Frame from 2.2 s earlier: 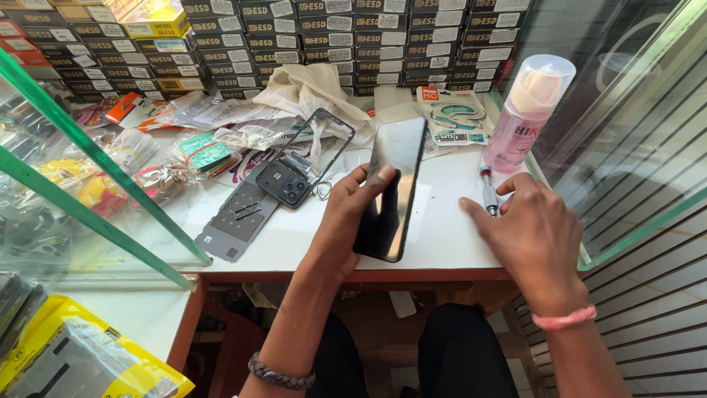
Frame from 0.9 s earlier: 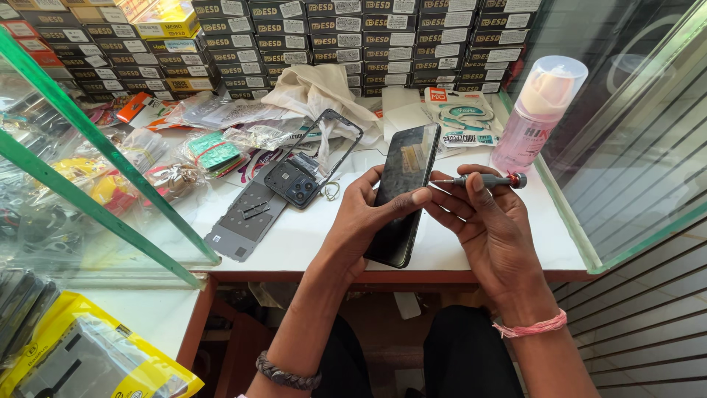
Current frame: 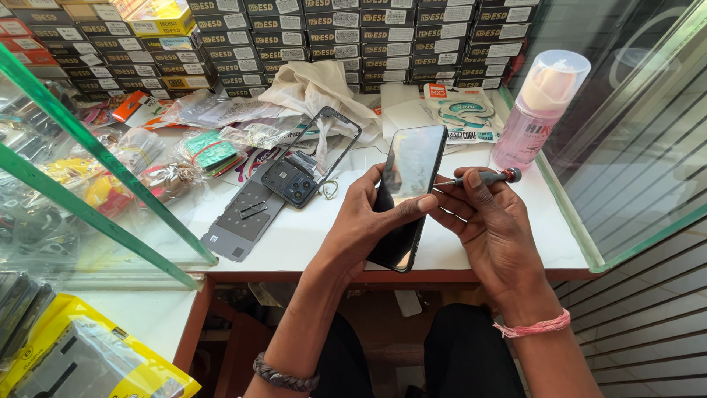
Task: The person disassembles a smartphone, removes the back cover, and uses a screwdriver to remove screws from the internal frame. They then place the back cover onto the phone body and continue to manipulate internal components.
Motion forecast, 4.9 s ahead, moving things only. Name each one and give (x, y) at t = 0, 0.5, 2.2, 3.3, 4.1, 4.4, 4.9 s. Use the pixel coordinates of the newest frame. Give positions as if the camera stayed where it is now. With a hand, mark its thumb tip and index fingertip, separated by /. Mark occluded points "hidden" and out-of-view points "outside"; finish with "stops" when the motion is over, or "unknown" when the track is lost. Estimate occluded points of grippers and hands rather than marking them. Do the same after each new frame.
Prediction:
black smartphone with exposed battery: (407, 198) (407, 198) (407, 200) (407, 200) (407, 200) (402, 188) (392, 188)
gray precision screwdriver: (482, 178) (482, 178) hidden (484, 178) (484, 179) (479, 190) (448, 199)
left hand: (429, 202)/(415, 171) (427, 203)/(413, 171) (431, 206)/(413, 171) (431, 206)/(412, 171) (429, 203)/(411, 172) (400, 173)/(399, 161) (393, 176)/(392, 170)

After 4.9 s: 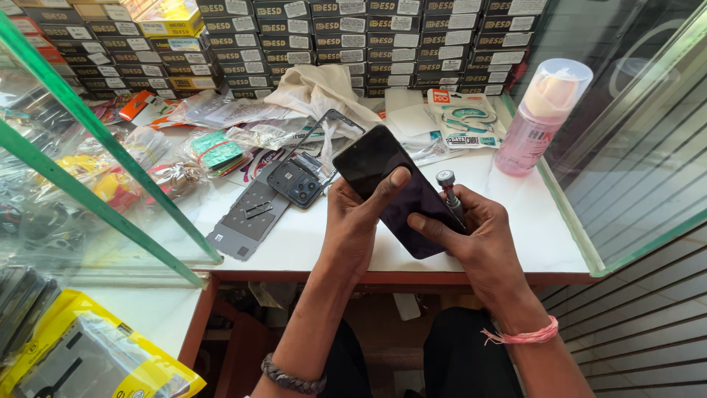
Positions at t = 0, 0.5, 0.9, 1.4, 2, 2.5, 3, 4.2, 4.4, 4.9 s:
black smartphone with exposed battery: (399, 191) (405, 209) (408, 211) (412, 214) (411, 215) stops
gray precision screwdriver: (454, 203) (482, 195) (486, 194) (487, 194) (485, 192) (487, 191) (488, 192) (485, 190) stops
left hand: (401, 179)/(399, 174) (408, 185)/(406, 185) (406, 188)/(410, 190) (411, 192)/(416, 195) (414, 194)/(417, 198) stops
right hand: (420, 220)/(422, 203) (502, 170)/(469, 184) (471, 192)/(459, 186) (467, 197)/(459, 191) (464, 197)/(456, 191) stops

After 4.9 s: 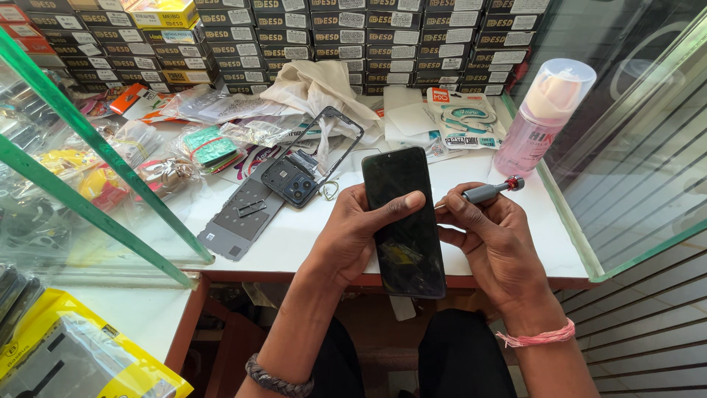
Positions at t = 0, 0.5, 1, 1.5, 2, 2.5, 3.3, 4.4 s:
black smartphone with exposed battery: (404, 222) (404, 222) (404, 223) (403, 224) (408, 219) (405, 216) (425, 188) (428, 199)
gray precision screwdriver: (481, 193) (480, 193) (480, 194) (480, 194) (492, 192) (506, 192) (515, 180) (515, 180)
left hand: (411, 201)/(415, 203) (413, 200)/(415, 203) (412, 199)/(416, 203) (412, 201)/(416, 203) (412, 193)/(413, 195) (411, 192)/(409, 190) (416, 198)/(405, 158) (338, 161)/(314, 147)
right hand: (459, 200)/(452, 194) (459, 200)/(451, 195) (459, 201)/(450, 195) (459, 201)/(451, 197) (472, 195)/(461, 192) (497, 209)/(513, 187) (448, 214)/(449, 182) (433, 239)/(446, 181)

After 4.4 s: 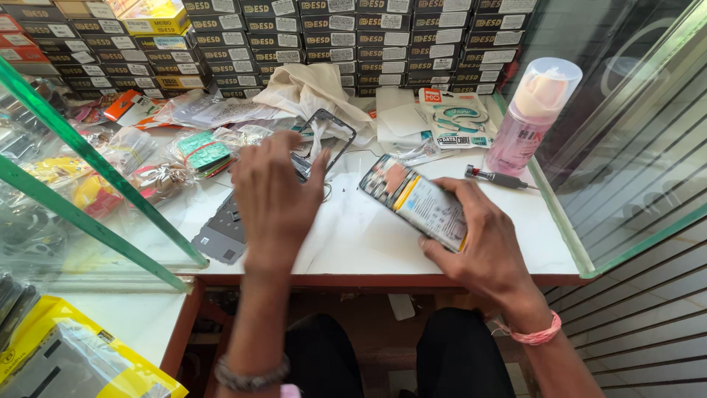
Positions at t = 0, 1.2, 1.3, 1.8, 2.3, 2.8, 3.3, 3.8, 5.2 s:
black smartphone with exposed battery: (418, 202) (414, 238) (414, 238) (414, 238) (412, 238) (411, 232) (408, 231) (408, 236) (406, 247)
black phone midframe with camera cover: (313, 153) (403, 218) (411, 227) (419, 233) (413, 235) (412, 230) (409, 230) (409, 236) (408, 247)
left hand: (331, 166)/(306, 153) (383, 261)/(374, 187) (388, 269)/(384, 195) (400, 279)/(398, 228) (400, 274)/(395, 225) (400, 264)/(391, 218) (394, 260)/(383, 205) (386, 262)/(356, 202) (371, 284)/(379, 244)
right hand: (425, 242)/(437, 184) (487, 244)/(457, 163) (502, 238)/(468, 161) (496, 227)/(460, 178) (435, 247)/(433, 211) (428, 257)/(431, 202) (430, 259)/(433, 202) (435, 261)/(431, 207) (418, 291)/(423, 213)

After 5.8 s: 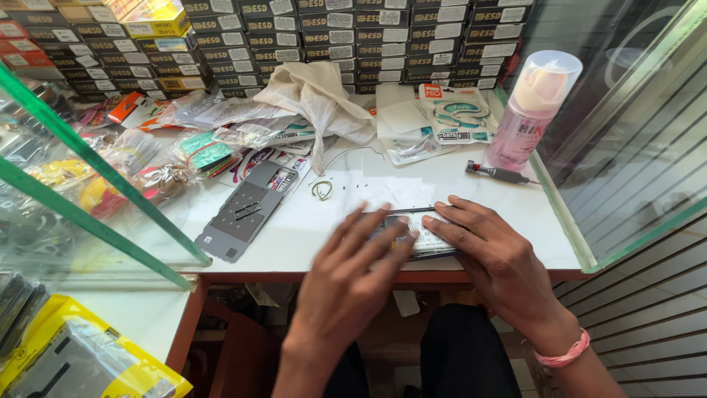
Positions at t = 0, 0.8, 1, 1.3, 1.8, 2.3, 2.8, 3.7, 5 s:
black smartphone with exposed battery: (416, 233) (243, 195) (244, 197) (249, 200) (210, 202) stops
black phone midframe with camera cover: (416, 232) (241, 196) (243, 197) (249, 200) (209, 203) stops
thin black wire: (356, 148) (356, 148) (356, 148) (356, 148) (356, 148) (344, 147) (387, 188) hidden (251, 231)
left hand: (395, 255)/(410, 230) (242, 207)/(246, 198) (243, 223)/(244, 209) (276, 205)/(267, 161) (278, 181)/(276, 167) (311, 168)/(303, 169) (360, 211)/(350, 217) (330, 209)/(301, 175) (372, 211)/(340, 170)
right hand: (453, 249)/(428, 218) (430, 251)/(467, 164) (429, 252)/(466, 164) (427, 253)/(465, 165) (428, 252)/(464, 168) (428, 245)/(459, 178) (438, 233)/(459, 186) (475, 204)/(476, 178) (302, 307)/(300, 264)

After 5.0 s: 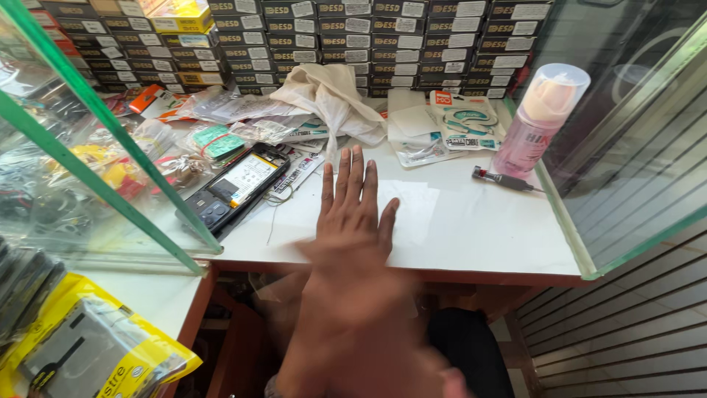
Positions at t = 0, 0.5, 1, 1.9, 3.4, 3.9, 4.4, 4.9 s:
yellow packet with phone part: (92, 343) (77, 337) (343, 246) (410, 199) (427, 212) (402, 199) (436, 204) (434, 208)
left hand: (393, 203)/(364, 162) (404, 197)/(358, 160) (392, 195)/(363, 161) (337, 168)/(357, 163) (438, 245)/(415, 237) (370, 204)/(363, 217) (371, 200)/(375, 189) (401, 207)/(403, 211)
right hand: (325, 286)/(326, 245) outside/(190, 362) (394, 270)/(376, 263) (450, 202)/(427, 199) (444, 214)/(441, 196) (442, 217)/(453, 163) (462, 238)/(469, 166) (458, 246)/(460, 162)

